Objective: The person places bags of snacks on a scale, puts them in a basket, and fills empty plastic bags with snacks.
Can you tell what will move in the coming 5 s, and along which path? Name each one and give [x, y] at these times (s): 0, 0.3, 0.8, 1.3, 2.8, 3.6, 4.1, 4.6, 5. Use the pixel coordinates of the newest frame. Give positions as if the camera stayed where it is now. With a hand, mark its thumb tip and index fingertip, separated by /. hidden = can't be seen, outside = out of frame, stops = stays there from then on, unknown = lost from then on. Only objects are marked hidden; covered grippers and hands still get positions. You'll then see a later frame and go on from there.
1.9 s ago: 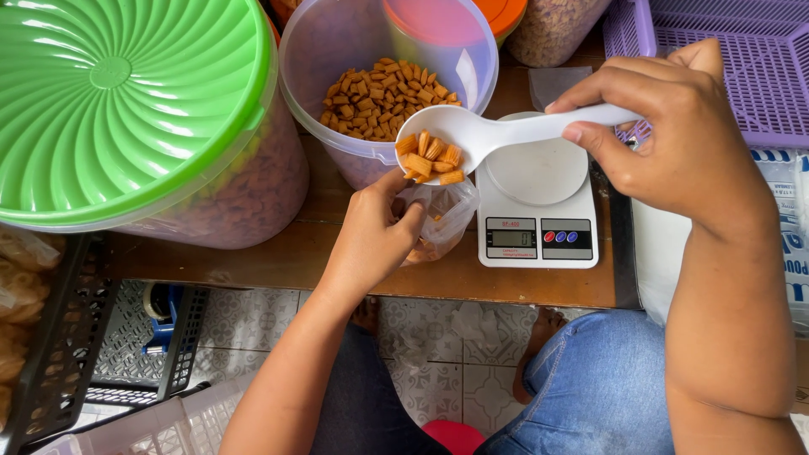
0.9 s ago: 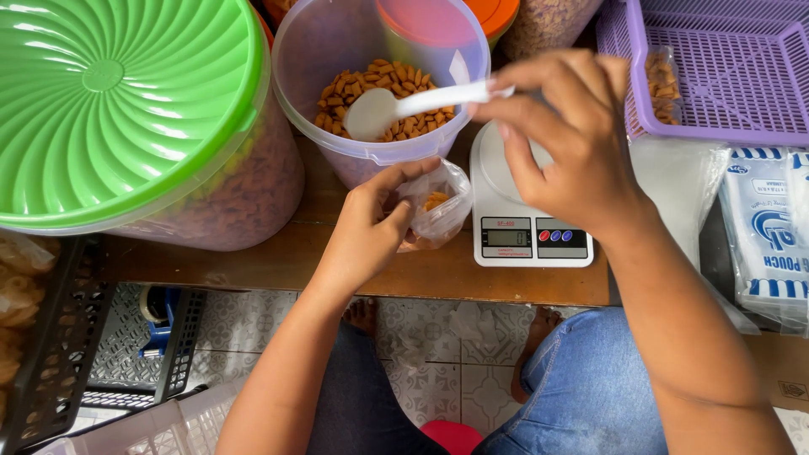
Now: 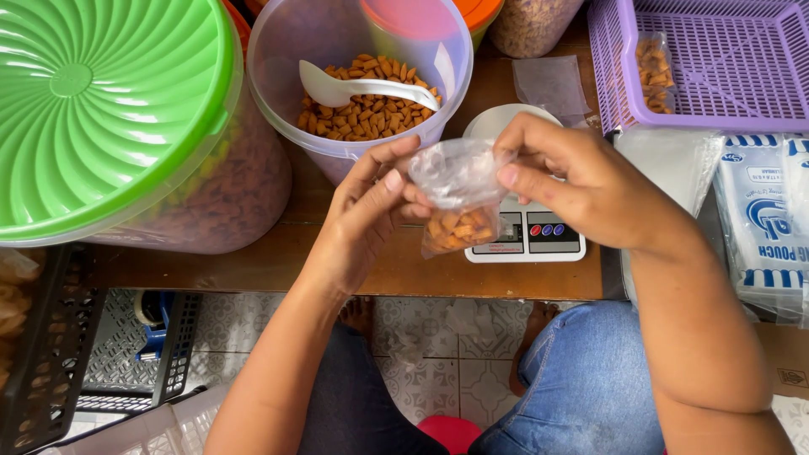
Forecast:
clear plastic snack bag: [458, 198] [459, 213] [459, 220] [482, 222] [464, 191] [471, 211] [481, 209] [459, 190] [501, 157]
left hand: [398, 179]/[417, 145] [462, 232]/[480, 208] [442, 202]/[489, 233] [461, 266]/[460, 249] [443, 241]/[447, 225] [432, 259]/[422, 248] [448, 268]/[455, 255] [472, 223]/[449, 162] [507, 162]/[468, 144]
right hand: [499, 176]/[506, 176] [523, 152]/[516, 162] [492, 207]/[464, 117] [568, 153]/[576, 47] [542, 129]/[547, 114] [543, 157]/[515, 135] [618, 145]/[590, 139] [504, 180]/[469, 171] [503, 155]/[500, 138]

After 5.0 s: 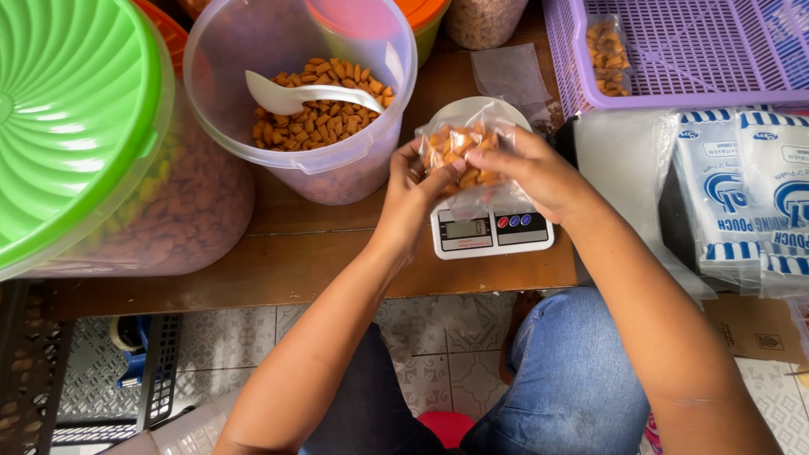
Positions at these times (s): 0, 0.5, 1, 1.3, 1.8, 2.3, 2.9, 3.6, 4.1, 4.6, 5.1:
clear plastic snack bag: [465, 154] [481, 128] [486, 127] [488, 135] [488, 138] [493, 141] [486, 132] [636, 40] [634, 34] [582, 17] hidden
left hand: [470, 158]/[433, 143] [483, 131]/[458, 113] [478, 147]/[448, 112] [470, 150]/[452, 124] [452, 144]/[451, 130] [474, 127]/[435, 97] [487, 149]/[453, 134] [610, 36]/[596, 27] [591, 43]/[611, 29] [580, 77]/[580, 26] [604, 72]/[595, 45]
right hand: [467, 152]/[464, 134] [488, 135]/[494, 115] [483, 143]/[509, 108] [498, 135]/[523, 104] [519, 120]/[527, 108] [511, 121]/[524, 116] [492, 147]/[511, 130] [650, 19]/[658, 15] unknown

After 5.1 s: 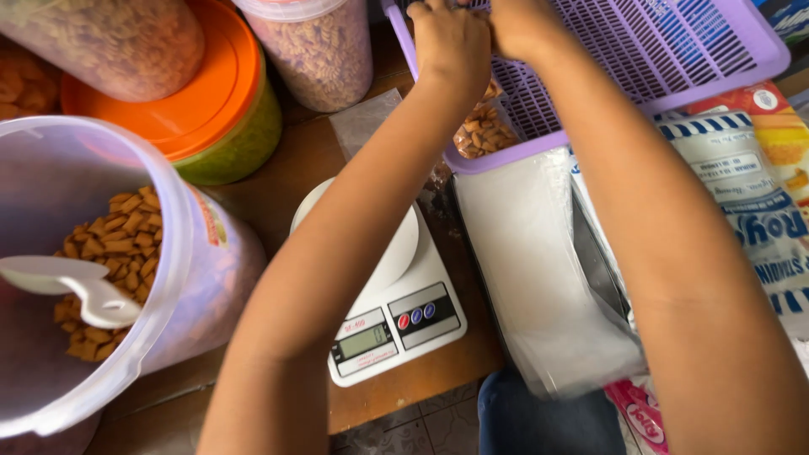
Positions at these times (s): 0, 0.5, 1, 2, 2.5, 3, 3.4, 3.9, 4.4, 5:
clear plastic snack bag: hidden [499, 232] [495, 210] [403, 218] [359, 228] [354, 197] [334, 179] [349, 206] [340, 229] [328, 223]
left hand: [480, 59]/[465, 30] [476, 271]/[479, 253] [485, 280]/[477, 261] [387, 217]/[389, 223] [369, 227]/[353, 253] [354, 237]/[337, 216] [324, 217]/[339, 230] [312, 208]/[332, 222] [314, 236]/[332, 255] [318, 230]/[344, 234]
right hand: [476, 23]/[478, 10] [511, 193]/[505, 193] [467, 172]/[512, 121] [411, 182]/[390, 160] [352, 289]/[368, 260] [397, 211]/[384, 205] [393, 222]/[389, 188] [379, 217]/[360, 201] [381, 204]/[364, 203] [357, 208]/[369, 156]

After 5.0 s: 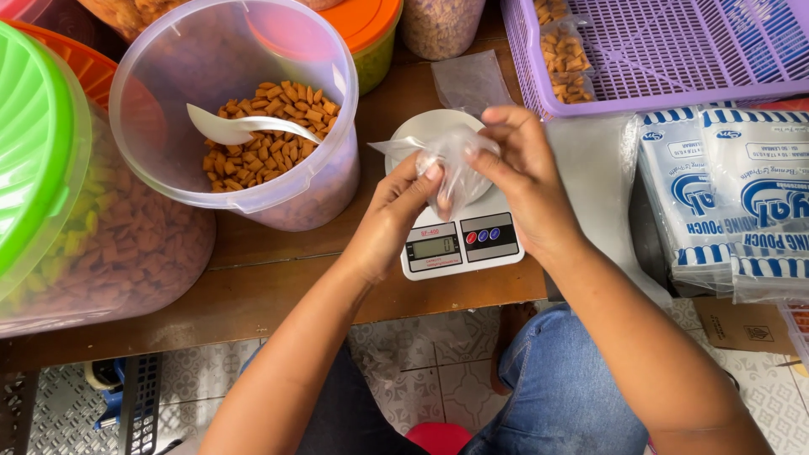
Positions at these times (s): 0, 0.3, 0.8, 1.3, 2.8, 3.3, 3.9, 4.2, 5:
white plastic scoop: [245, 124] [245, 124] [245, 124] [245, 124] [245, 124] [259, 101] [270, 64] [282, 69] [310, 100]
clear plastic snack bag: [445, 164] [440, 146] [454, 150] [421, 164] [370, 242] [360, 244] [362, 235] [360, 232] [350, 225]
left hand: [439, 167]/[454, 178] [441, 170]/[455, 169] [479, 207]/[470, 211] [469, 233]/[466, 201] [338, 227]/[342, 223] [324, 245]/[353, 221] [313, 246]/[337, 224] [315, 242]/[332, 220] [301, 237]/[324, 216]
right hand: [470, 157]/[489, 115] [469, 166]/[455, 157] [515, 130]/[489, 137] [459, 160]/[464, 151] [367, 233]/[364, 228] [307, 105]/[290, 100] [302, 43]/[302, 62] [330, 55]/[316, 64] [342, 74]/[321, 80]

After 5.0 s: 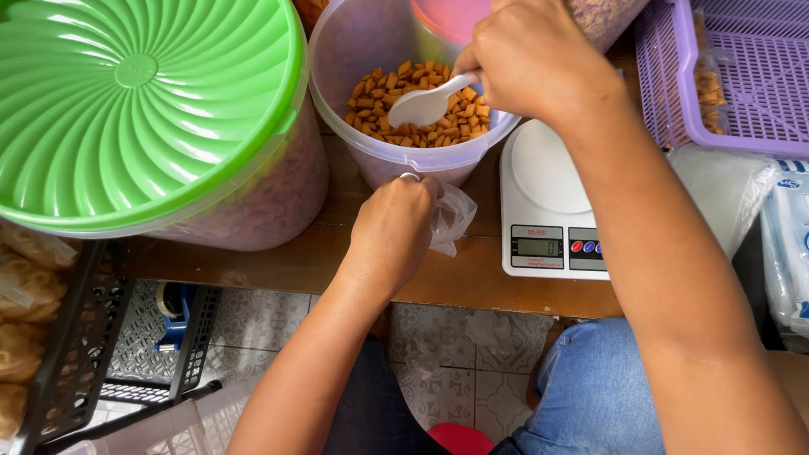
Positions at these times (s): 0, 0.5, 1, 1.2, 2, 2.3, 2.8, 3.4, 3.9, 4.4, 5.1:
white plastic scoop: [449, 90] [456, 115] [467, 105] [490, 83] [543, 114] [533, 153] [538, 186] [524, 166] [467, 205] [450, 28] [446, 112]
clear plastic snack bag: [450, 217] [448, 218] [454, 226] [459, 235] [482, 238] [498, 258] [480, 260] [462, 216] [471, 236] [448, 210] [449, 206]
left hand: [400, 219]/[426, 204] [406, 214]/[432, 198] [408, 221]/[436, 228] [443, 219]/[449, 206] [443, 220]/[475, 198] [458, 221]/[466, 216] [454, 219]/[461, 218] [445, 218]/[462, 186] [467, 206]/[481, 174] [418, 202]/[451, 185] [408, 204]/[449, 177]
right hand: [487, 70]/[461, 73] [509, 79]/[471, 85] [509, 71]/[481, 77] [534, 60]/[518, 55] [611, 114]/[610, 106] [591, 155]/[599, 153] [592, 187]/[603, 182] [576, 170]/[590, 176] [493, 226]/[492, 217] [519, 68]/[495, 36] [498, 89]/[471, 101]

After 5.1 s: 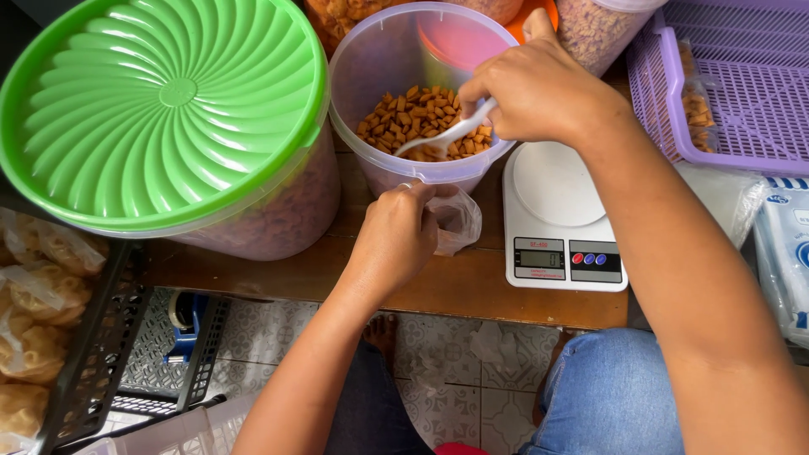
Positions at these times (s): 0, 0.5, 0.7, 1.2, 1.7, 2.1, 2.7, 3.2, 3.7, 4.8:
white plastic scoop: [450, 135] [473, 123] [496, 99] [514, 96] [519, 93] [526, 93] [559, 175] [570, 203] [540, 205] [500, 201]
clear plastic snack bag: [453, 221] [457, 229] [465, 229] [466, 237] [461, 240] [468, 235] [471, 238] [479, 248] [467, 246] [476, 254]
left hand: [414, 219]/[453, 195] [422, 224]/[461, 207] [427, 231]/[470, 202] [427, 227]/[473, 212] [424, 231]/[468, 225] [435, 222]/[476, 208] [455, 225]/[476, 202] [475, 230]/[481, 199] [465, 222]/[465, 195] [450, 218]/[457, 205]
right hand: [498, 114]/[474, 126] [520, 103]/[497, 101] [544, 89]/[528, 78] [571, 97]/[557, 79] [573, 99]/[557, 83] [580, 102]/[565, 80] [632, 185]/[613, 168] [637, 214]/[620, 210] [603, 220]/[581, 216] [492, 244]/[499, 233]

